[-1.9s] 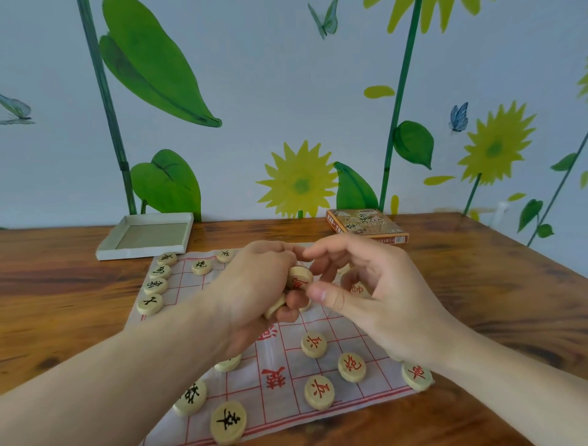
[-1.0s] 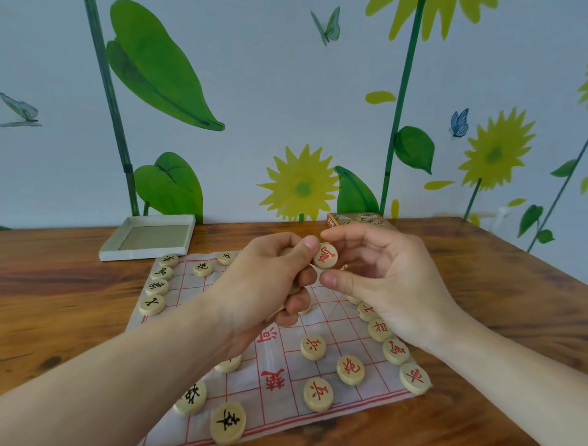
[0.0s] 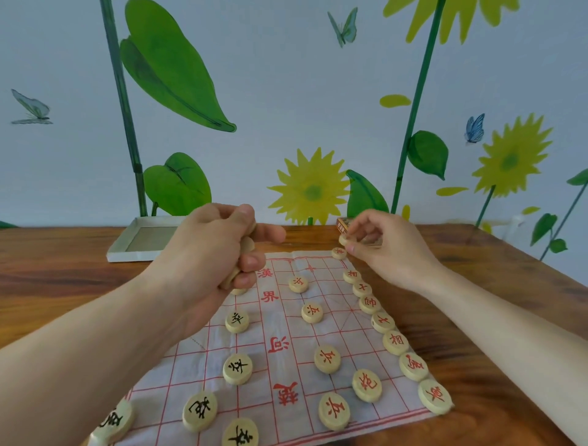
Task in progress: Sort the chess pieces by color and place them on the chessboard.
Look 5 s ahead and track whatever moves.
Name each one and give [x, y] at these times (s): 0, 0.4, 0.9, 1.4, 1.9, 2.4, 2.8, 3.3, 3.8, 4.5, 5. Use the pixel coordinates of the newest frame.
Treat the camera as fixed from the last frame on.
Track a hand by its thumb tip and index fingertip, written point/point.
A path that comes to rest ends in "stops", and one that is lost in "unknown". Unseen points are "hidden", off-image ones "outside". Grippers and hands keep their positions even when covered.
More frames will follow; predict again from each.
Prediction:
red horse piece: [347, 239] [343, 265] stops
black elephant piece: hidden [275, 227] [293, 245] [311, 233] [312, 236] [204, 263] [166, 281] [129, 383] [136, 387] stops
black general piece: hidden hidden hidden hidden hidden hidden hidden [95, 249] [133, 274] [146, 284] [172, 331]
left hand: [249, 208]/[260, 229] [282, 216]/[281, 221] [297, 238]/[298, 243] [253, 252]/[263, 238] [236, 237]/[243, 219] [103, 224]/[118, 232] [77, 293]/[100, 262] [97, 244]/[113, 249] [130, 269]/[142, 272] [104, 265]/[109, 271] [113, 293]/[118, 271]
right hand: [342, 244]/[345, 235] [355, 240]/[342, 255] [296, 264]/[283, 226] [305, 247]/[299, 219] [310, 247]/[298, 226] [194, 272]/[187, 252] [154, 291]/[149, 276] [114, 393]/[118, 384] [139, 307]/[134, 255] [139, 309]/[134, 266] [171, 328]/[169, 330]

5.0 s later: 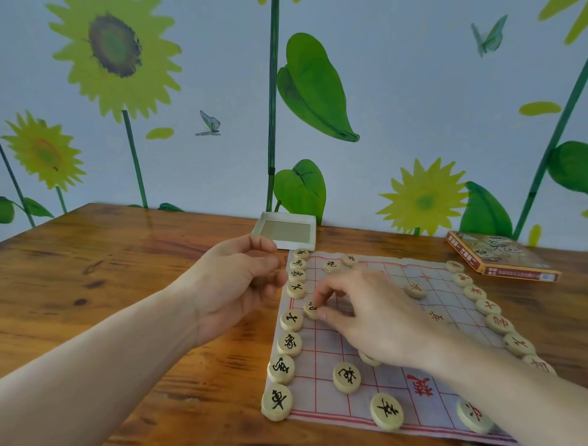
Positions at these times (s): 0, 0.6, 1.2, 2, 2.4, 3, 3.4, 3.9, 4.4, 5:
black general piece: [313, 308] [294, 303] hidden hidden hidden hidden hidden hidden hidden hidden
red soldier piece: hidden hidden [288, 289] [414, 261] [416, 252] [405, 264] stops
red cannon piece: hidden hidden [266, 298] hidden hidden [366, 269] [369, 266] [394, 247] [422, 245] [431, 276]
left hand: [275, 268]/[281, 252] [271, 280]/[287, 293] [271, 205]/[317, 245] [364, 210]/[383, 250] [382, 223]/[391, 258] [366, 228]/[381, 242] [362, 203]/[409, 235] [377, 238]/[393, 243] [360, 238]/[371, 239] [350, 236]/[366, 233]
right hand: [313, 305]/[311, 307] [337, 303]/[291, 297] [291, 300]/[282, 276] [409, 273]/[411, 249] [410, 251]/[411, 245] [403, 233]/[395, 223] [368, 285]/[368, 256] [377, 265]/[386, 232] [404, 260]/[413, 238] [425, 267]/[423, 275]

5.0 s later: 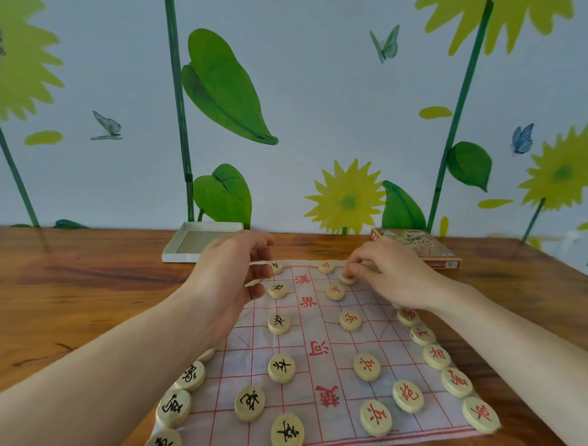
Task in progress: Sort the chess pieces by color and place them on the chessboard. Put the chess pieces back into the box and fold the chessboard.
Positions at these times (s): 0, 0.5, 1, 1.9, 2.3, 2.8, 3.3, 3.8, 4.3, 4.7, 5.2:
white box tray: [195, 242] [195, 242] [195, 242] [212, 216] [161, 245] [59, 397] [39, 435] outside stops
black chariot piece: [165, 440] [165, 440] [165, 440] [165, 440] [165, 440] [165, 440] [165, 440] [165, 440] outside [175, 395] [174, 408]
black horse piece: [174, 406] [174, 406] [174, 406] [174, 406] [174, 406] [174, 406] [174, 406] [174, 406] [174, 406] [174, 413] [175, 422]
black soldier piece: [288, 430] [288, 430] [288, 430] [288, 430] [288, 430] [288, 430] [288, 430] [288, 430] [285, 427] [253, 385] [251, 399]
left hand: [261, 245]/[278, 240] [234, 221]/[245, 217] [217, 211]/[226, 207] [177, 230]/[184, 224] [116, 267]/[130, 258] outside/[22, 397] [16, 445]/[33, 395] [150, 421]/[130, 428] outside [188, 424]/[164, 421] [193, 430]/[170, 415]
right hand: [344, 268]/[343, 276] [344, 251]/[338, 257] [317, 261]/[313, 262] [316, 258]/[310, 260] [285, 265]/[276, 261] [211, 334]/[202, 330] [226, 354]/[211, 357] [238, 399]/[251, 403] outside/[292, 418] [237, 411]/[255, 397] [234, 424]/[242, 412]

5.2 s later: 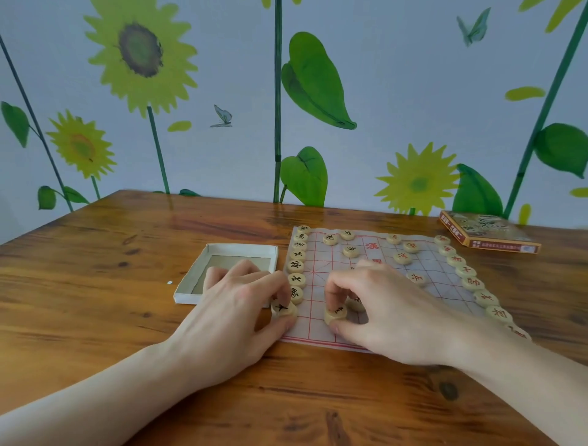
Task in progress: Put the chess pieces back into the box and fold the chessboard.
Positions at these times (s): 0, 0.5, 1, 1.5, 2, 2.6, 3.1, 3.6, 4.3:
black elephant piece: [295, 294] [295, 294] [295, 294] [295, 294] [295, 294] [293, 296] [299, 276] [297, 275] [291, 247]
black chariot piece: [283, 309] [230, 280] [231, 287] [237, 289] [248, 289] stops
black soldier piece: [336, 313] [261, 274] [263, 285] [262, 290] [268, 289] stops
black cannon piece: [334, 322] [260, 283] hidden hidden hidden hidden hidden hidden hidden
black soldier piece: [356, 303] hidden hidden hidden hidden [357, 301] [357, 267] [356, 270] [353, 260]
black advisor piece: [297, 280] hidden hidden hidden hidden hidden hidden [296, 282] [291, 254]
left hand: [300, 319]/[287, 306] [246, 284]/[234, 279] [239, 305]/[235, 279] [239, 301]/[247, 268] [254, 305]/[258, 263] [314, 300]/[293, 297] [312, 279]/[298, 275] [315, 285]/[309, 271] [305, 250]/[300, 244]
right hand: [326, 322]/[333, 315] [242, 282]/[253, 276] [240, 293]/[254, 284] [254, 301]/[255, 280] [286, 273]/[269, 251] [348, 303]/[360, 296] [350, 270]/[354, 266] [346, 271]/[351, 267] [344, 264]/[350, 260]

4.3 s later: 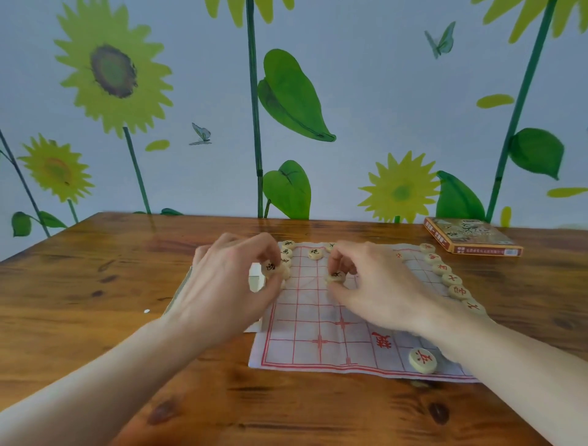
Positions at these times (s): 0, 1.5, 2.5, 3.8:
black elephant piece: [270, 268] [151, 317] stops
black soldier piece: [336, 276] [202, 312] hidden hidden
black soldier piece: [334, 265] [334, 265] hidden [319, 249]
left hand: [285, 270]/[279, 264] [187, 327]/[185, 311] [238, 301]/[242, 282] [292, 258]/[289, 253]
right hand: [327, 280]/[332, 277] [201, 324]/[189, 309] [263, 271]/[254, 268] [309, 251]/[309, 247]

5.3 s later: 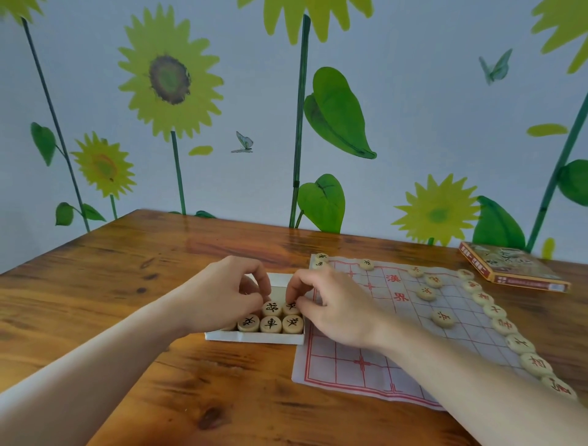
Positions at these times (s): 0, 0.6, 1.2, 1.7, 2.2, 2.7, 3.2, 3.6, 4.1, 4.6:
black soldier piece: [367, 265] [367, 265] [352, 250] [341, 240] [333, 249] [295, 258] [256, 288] [252, 294] [246, 303] hidden
black elephant piece: [321, 274] [321, 274] [321, 274] [321, 274] [290, 274] [252, 275] hidden hidden hidden hidden
black horse piece: [320, 265] [320, 265] hidden hidden hidden [255, 266] [228, 292] [224, 296] [239, 308] [239, 308]
black chariot piece: [322, 257] [322, 257] hidden hidden hidden [293, 267] hidden hidden hidden hidden
left hand: [260, 295]/[269, 296] [267, 283]/[276, 287] [337, 260]/[320, 254] [331, 251]/[323, 245] [324, 259]/[325, 254] [264, 275]/[263, 262] [246, 300]/[245, 265] [245, 301]/[244, 273] [246, 284]/[237, 279] [244, 294]/[233, 301]
right hand: [299, 296]/[289, 304] [299, 287]/[284, 294] [341, 256]/[342, 246] [336, 241]/[328, 236] [327, 253]/[320, 255] [286, 264]/[279, 266] [249, 293]/[243, 283] [239, 299]/[237, 280] [253, 295]/[247, 293] [244, 295]/[245, 293]

